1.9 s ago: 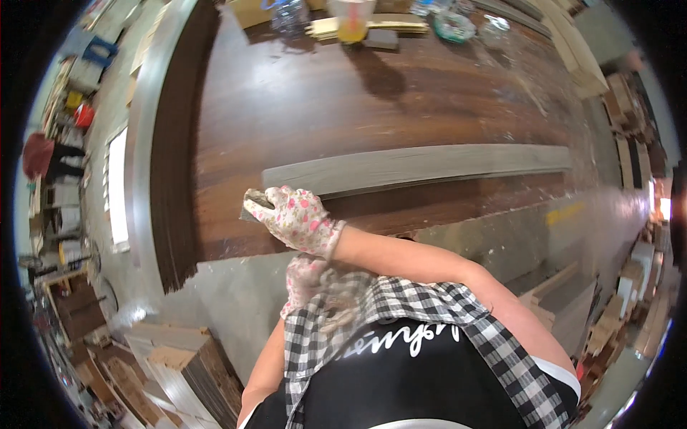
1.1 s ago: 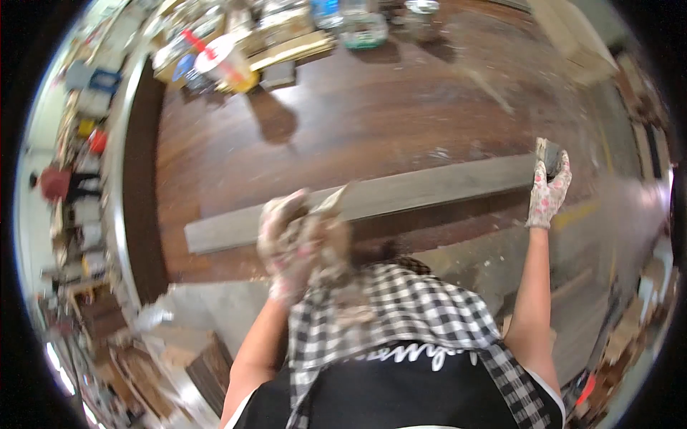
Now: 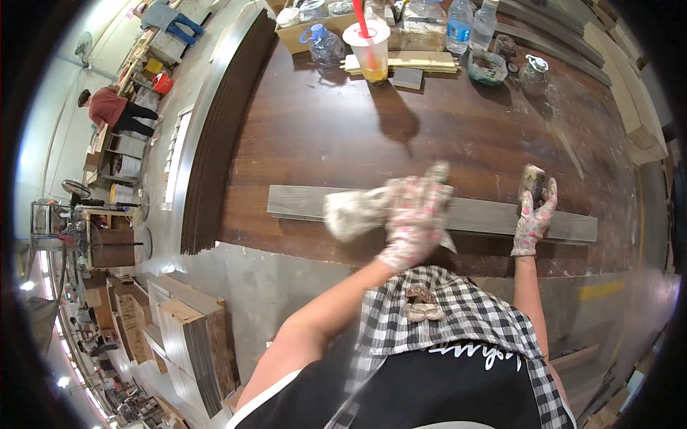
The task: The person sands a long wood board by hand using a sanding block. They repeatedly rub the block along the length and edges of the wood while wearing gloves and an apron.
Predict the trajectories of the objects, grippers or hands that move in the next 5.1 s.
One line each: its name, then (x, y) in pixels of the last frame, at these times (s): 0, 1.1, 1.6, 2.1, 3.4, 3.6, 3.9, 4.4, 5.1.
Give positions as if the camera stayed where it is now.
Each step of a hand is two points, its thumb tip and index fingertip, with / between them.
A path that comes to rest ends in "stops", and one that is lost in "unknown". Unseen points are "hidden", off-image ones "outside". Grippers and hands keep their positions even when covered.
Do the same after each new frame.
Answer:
sanding block: (532, 184) (609, 211) (619, 182) (639, 185) (479, 123) (437, 121) (376, 188) (267, 184) (273, 196)
stained white rag: (365, 212) (587, 207) (576, 186) (588, 182) (438, 177) (430, 202) (401, 245) (382, 234) (370, 232)
long grey wood board: (440, 212) (455, 219) (439, 209) (431, 189) (193, 148) stops
left hand: (442, 218)/(433, 183) (352, 185)/(350, 175) (452, 231)/(464, 188) (413, 223)/(399, 172) (320, 120)/(305, 85) (431, 192)/(419, 148) (395, 256)/(394, 235) (396, 245)/(390, 232) (394, 245)/(390, 237)
right hand: (527, 194)/(548, 180) (609, 201)/(622, 207) (616, 192)/(633, 187) (640, 196)/(654, 189) (482, 137)/(500, 109) (437, 143)/(458, 101) (390, 198)/(379, 174) (275, 191)/(263, 178) (282, 199)/(269, 190)

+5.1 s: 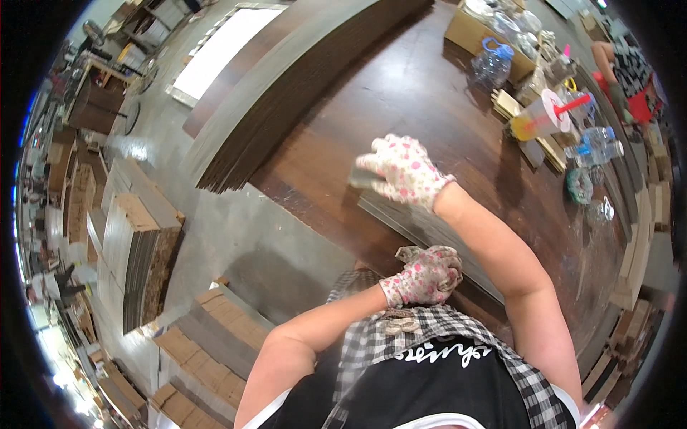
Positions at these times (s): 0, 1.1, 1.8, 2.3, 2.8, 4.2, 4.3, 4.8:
sanding block: (365, 175) (515, 275) (520, 285) (558, 322) (548, 312) (452, 228) (497, 258) (567, 328)
stained white rag: (435, 265) (394, 261) (417, 240) (416, 235) (430, 253) (423, 256) (428, 259) (416, 251)
long grey wood board: (445, 238) (445, 238) (482, 281) (485, 288) (483, 284) (483, 276) (494, 288) (494, 293)
left hand: (451, 289)/(453, 281) (436, 295)/(432, 286) (447, 275)/(469, 239) (430, 264)/(457, 231) (448, 280)/(460, 273) (460, 290)/(467, 278) (459, 287)/(482, 257) (428, 259)/(457, 234)
right hand: (375, 185)/(364, 165) (514, 284)/(523, 269) (517, 291)/(527, 279) (556, 320)/(558, 319) (546, 324)/(555, 308) (457, 240)/(458, 217) (500, 271)/(504, 250) (566, 335)/(573, 325)

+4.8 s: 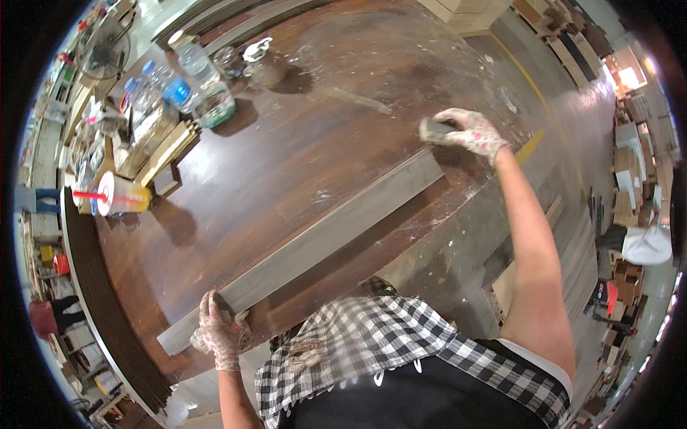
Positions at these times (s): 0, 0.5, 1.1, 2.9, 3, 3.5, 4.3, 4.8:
sanding block: (436, 132) (447, 157) (431, 173) (188, 325) (179, 332) (187, 337) (236, 286) (447, 142)
stained white rag: (206, 338) (226, 333) (229, 330) (208, 366) (201, 363) (205, 376) (203, 324) (205, 320)
long grey wood board: (317, 242) (321, 228) (312, 229) (301, 226) stops
left hand: (232, 317)/(213, 291) (222, 315)/(207, 290) (224, 314)/(211, 290) (192, 355)/(177, 344) (183, 350)/(166, 337) (185, 367)/(170, 357) (190, 305)/(179, 292) (178, 304)/(170, 295)
right hand: (445, 137)/(438, 120) (454, 172)/(454, 143) (429, 186)/(444, 162) (201, 335)/(177, 319) (192, 334)/(171, 326) (202, 337)/(177, 333) (251, 300)/(237, 277) (441, 151)/(461, 133)

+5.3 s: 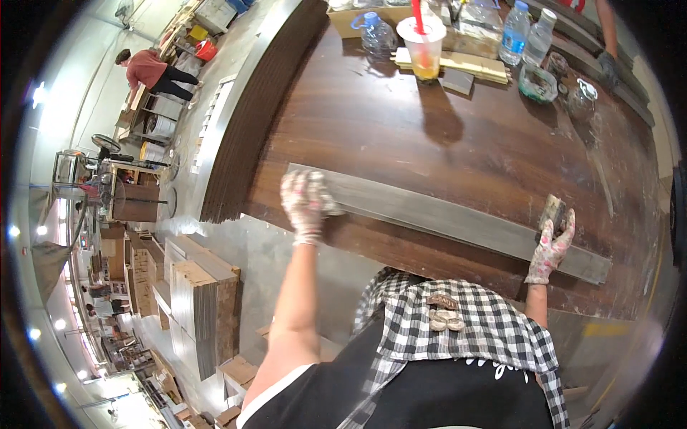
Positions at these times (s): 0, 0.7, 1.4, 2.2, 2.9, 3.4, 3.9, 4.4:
sanding block: (554, 213) (553, 214) (589, 248) (588, 239) (551, 224) (464, 206) (347, 179) (308, 167)
stained white rag: (321, 195) (390, 211) (563, 242) (566, 250) (529, 228) (423, 248) (456, 252) (447, 249)
long grey wood board: (440, 218) (440, 218) (480, 231) (466, 216) (452, 226) stops
left hand: (315, 182)/(310, 173) (420, 213)/(428, 188) (425, 204)/(426, 189) (440, 222)/(460, 187) (491, 253)/(492, 191) (422, 258)/(428, 238) (435, 258)/(434, 253) (429, 254)/(437, 236)
right hand: (550, 222)/(570, 211) (548, 221)/(571, 212) (581, 248)/(604, 247) (586, 241)/(603, 235) (542, 234)/(575, 228) (472, 221)/(472, 196) (358, 187)/(349, 167) (299, 174)/(311, 157)

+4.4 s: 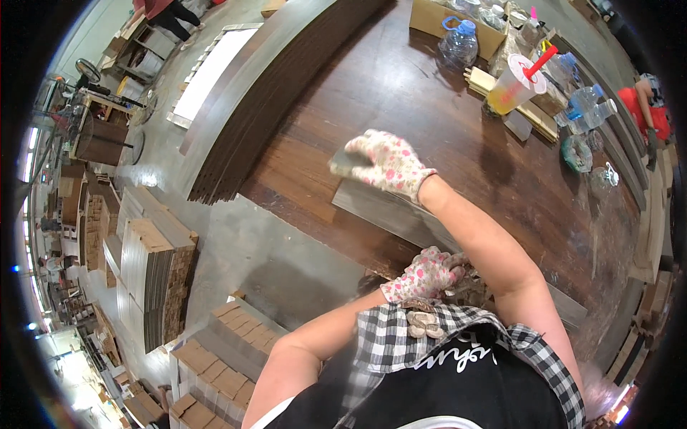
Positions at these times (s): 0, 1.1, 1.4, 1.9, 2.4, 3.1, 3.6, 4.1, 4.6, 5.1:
sanding block: (348, 163) (531, 269) (519, 270) (553, 294) (585, 315) (568, 340) (569, 324) (565, 317) (558, 305) (513, 277)
stained white rag: (467, 285) (460, 288) (477, 290) (471, 290) (454, 277) (457, 276) (461, 284) (467, 288) (482, 299) (409, 285)
long grey wood board: (440, 235) (440, 235) (447, 257) (449, 257) (460, 249) (479, 245) (486, 248) (488, 251) (476, 246) (476, 246)
left hand: (447, 286)/(460, 271) (448, 291)/(458, 276) (466, 281)/(497, 247) (459, 279)/(490, 249) (443, 266)/(478, 237) (451, 261)/(484, 235) (462, 262)/(490, 238) (472, 265)/(494, 241) (476, 284)/(496, 274) (401, 267)/(404, 252)
right hand: (338, 171)/(351, 151) (533, 283)/(540, 264) (519, 281)/(526, 263) (551, 301)/(557, 289) (584, 320)/(590, 311) (562, 345)/(574, 341) (560, 328)/(576, 328) (556, 321)/(575, 322) (549, 307)/(568, 308) (498, 282)/(528, 275)

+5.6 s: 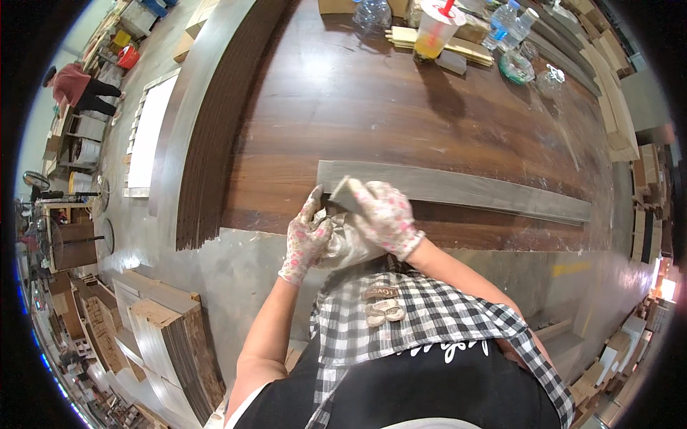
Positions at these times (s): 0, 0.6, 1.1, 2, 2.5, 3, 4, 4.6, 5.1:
sanding block: (346, 194) (343, 191) (433, 191) (543, 174) (548, 175) (549, 174) (604, 206) (613, 214) (606, 164)
stained white rag: (346, 240) (353, 256) (399, 242) (498, 196) (288, 158) (525, 189) (586, 215) (587, 220) (581, 180)
long grey wood board: (451, 188) (451, 188) (451, 188) (451, 188) (451, 188) (451, 188) (475, 200) (445, 191) outside
left hand: (326, 219)/(317, 187) (331, 242)/(340, 227) (376, 227)/(390, 216) (490, 206)/(503, 182) (279, 148)/(268, 141) (514, 195)/(519, 158) (433, 212)/(451, 170) (426, 211)/(442, 170) (213, 123)/(160, 111)
right hand: (358, 212)/(352, 180) (354, 207)/(343, 186) (436, 211)/(449, 190) (542, 180)/(557, 171) (547, 181)/(562, 176) (545, 182)/(565, 174) (596, 203)/(605, 202) (607, 222)/(619, 220) (604, 178)/(616, 167)

